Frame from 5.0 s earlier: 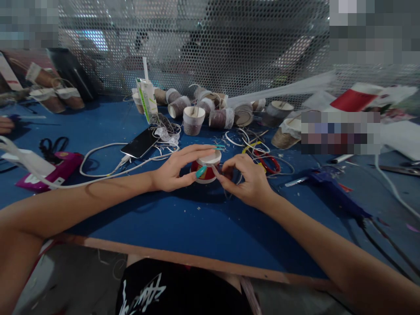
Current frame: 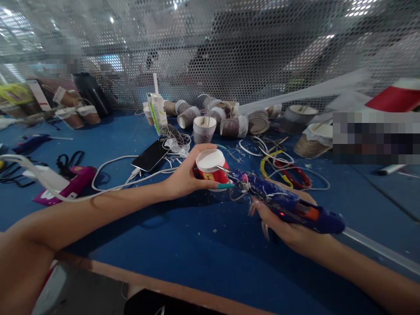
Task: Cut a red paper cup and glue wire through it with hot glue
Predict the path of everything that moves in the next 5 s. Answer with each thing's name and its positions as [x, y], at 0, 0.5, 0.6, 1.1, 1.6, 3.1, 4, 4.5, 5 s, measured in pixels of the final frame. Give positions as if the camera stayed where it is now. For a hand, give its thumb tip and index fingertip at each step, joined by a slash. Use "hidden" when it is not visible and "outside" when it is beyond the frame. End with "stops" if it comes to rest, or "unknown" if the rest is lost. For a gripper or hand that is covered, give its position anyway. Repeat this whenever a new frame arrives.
blue hot glue gun: [289, 204] [288, 204] [289, 204] [291, 203] [292, 201] [295, 199] [296, 198] [296, 198] [291, 182]
left hand: [221, 187]/[215, 149] [221, 187]/[215, 149] [221, 187]/[215, 149] [221, 187]/[215, 149] [221, 189]/[216, 149] [221, 191]/[216, 149] [220, 193]/[218, 157] [220, 195]/[221, 158] [220, 196]/[222, 158]
right hand: [251, 198]/[258, 213] [253, 197]/[260, 213] [252, 197]/[261, 213] [255, 197]/[265, 211] [254, 194]/[265, 212] [256, 193]/[265, 211] [258, 193]/[265, 212] [257, 192]/[267, 209] [263, 179]/[276, 188]

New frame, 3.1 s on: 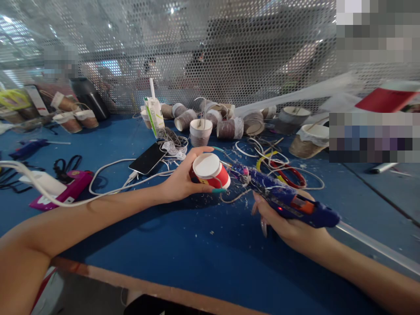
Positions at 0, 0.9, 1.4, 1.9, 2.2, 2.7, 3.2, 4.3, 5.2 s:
red and white paper cup: [211, 172] [212, 175] [213, 176] [214, 177] [212, 176] [212, 176] [213, 180] [215, 187] [218, 191]
blue hot glue gun: [287, 199] [288, 197] [288, 197] [284, 182] [264, 168] [262, 172] [260, 166] stops
thin twine-like wire: [229, 201] [229, 202] [229, 202] [232, 200] [236, 195] [237, 192] [232, 179] [238, 183] [241, 184]
left hand: [217, 192]/[212, 151] [217, 194]/[214, 159] [217, 197]/[216, 160] [216, 197]/[218, 160] [216, 191]/[216, 160] [216, 189]/[216, 163] [216, 201]/[216, 168] [214, 206]/[220, 173] [215, 211]/[224, 178]
right hand: [251, 194]/[260, 211] [253, 194]/[260, 212] [252, 193]/[262, 210] [258, 180]/[271, 188] [254, 174]/[276, 173] [262, 180]/[272, 163] [234, 185]/[236, 191] [261, 189]/[265, 214] [251, 182]/[248, 198]

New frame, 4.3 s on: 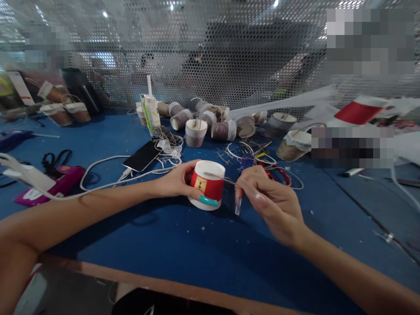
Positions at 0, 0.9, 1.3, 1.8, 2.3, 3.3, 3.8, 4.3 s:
red and white paper cup: [207, 185] [211, 189] [212, 190] [213, 191] [213, 192] [214, 194] [213, 190] [212, 190]
left hand: [206, 202]/[213, 172] [207, 207]/[216, 176] [207, 207]/[217, 176] [207, 208]/[219, 177] [208, 210]/[221, 177] [206, 211]/[222, 179] [208, 208]/[218, 178] [207, 208]/[218, 177]
right hand: [248, 187]/[251, 209] [241, 180]/[237, 195] [238, 179]/[235, 195] [235, 179]/[234, 194] [231, 179]/[234, 193] [230, 176]/[234, 192] [251, 172]/[252, 163] [226, 194]/[240, 176]

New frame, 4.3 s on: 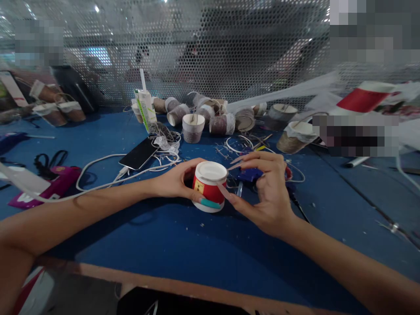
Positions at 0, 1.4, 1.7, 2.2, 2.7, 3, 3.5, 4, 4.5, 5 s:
left hand: [205, 205]/[216, 172] [206, 206]/[216, 173] [207, 208]/[217, 174] [208, 211]/[217, 175] [204, 205]/[218, 173] [202, 202]/[218, 174] [202, 205]/[217, 176] [203, 206]/[218, 177] [203, 205]/[219, 175] [195, 189]/[221, 168]
right hand: [224, 189]/[239, 170] [218, 191]/[234, 172] [216, 191]/[232, 173] [220, 197]/[231, 176] [228, 194]/[237, 175] [227, 199]/[240, 165] [222, 196]/[236, 167] [220, 195]/[234, 168] [219, 198]/[232, 169] [212, 217]/[232, 160]

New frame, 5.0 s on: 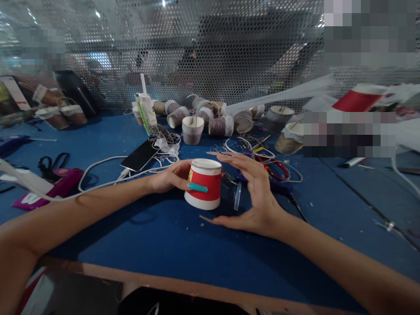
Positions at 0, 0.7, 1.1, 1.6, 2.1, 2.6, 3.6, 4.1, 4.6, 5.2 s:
red and white paper cup: [203, 184] [206, 180] [208, 182] [205, 177] [207, 179] [201, 173] [201, 177] [207, 181] [206, 182] [207, 186]
left hand: [195, 189]/[220, 169] [206, 203]/[216, 168] [202, 204]/[219, 172] [198, 193]/[212, 168] [201, 197]/[214, 170] [192, 185]/[210, 164] [188, 190]/[210, 169] [196, 201]/[213, 171] [196, 200]/[213, 170] [195, 205]/[216, 174]

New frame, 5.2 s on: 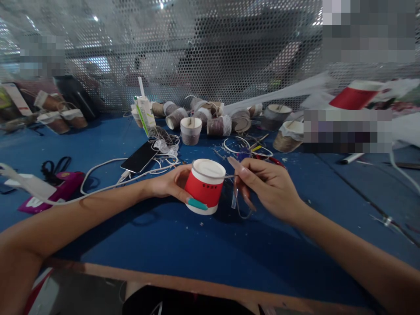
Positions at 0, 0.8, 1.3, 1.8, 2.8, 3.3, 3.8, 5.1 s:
thin twine-like wire: [230, 177] [235, 167] [233, 177] [232, 178] [230, 178] stops
right hand: [234, 166]/[239, 184] [247, 171]/[255, 159] [222, 183]/[242, 173] [230, 184]/[233, 167] [231, 187]/[233, 181] [236, 185]/[232, 184] [232, 186]/[229, 180] [242, 193]/[238, 162]

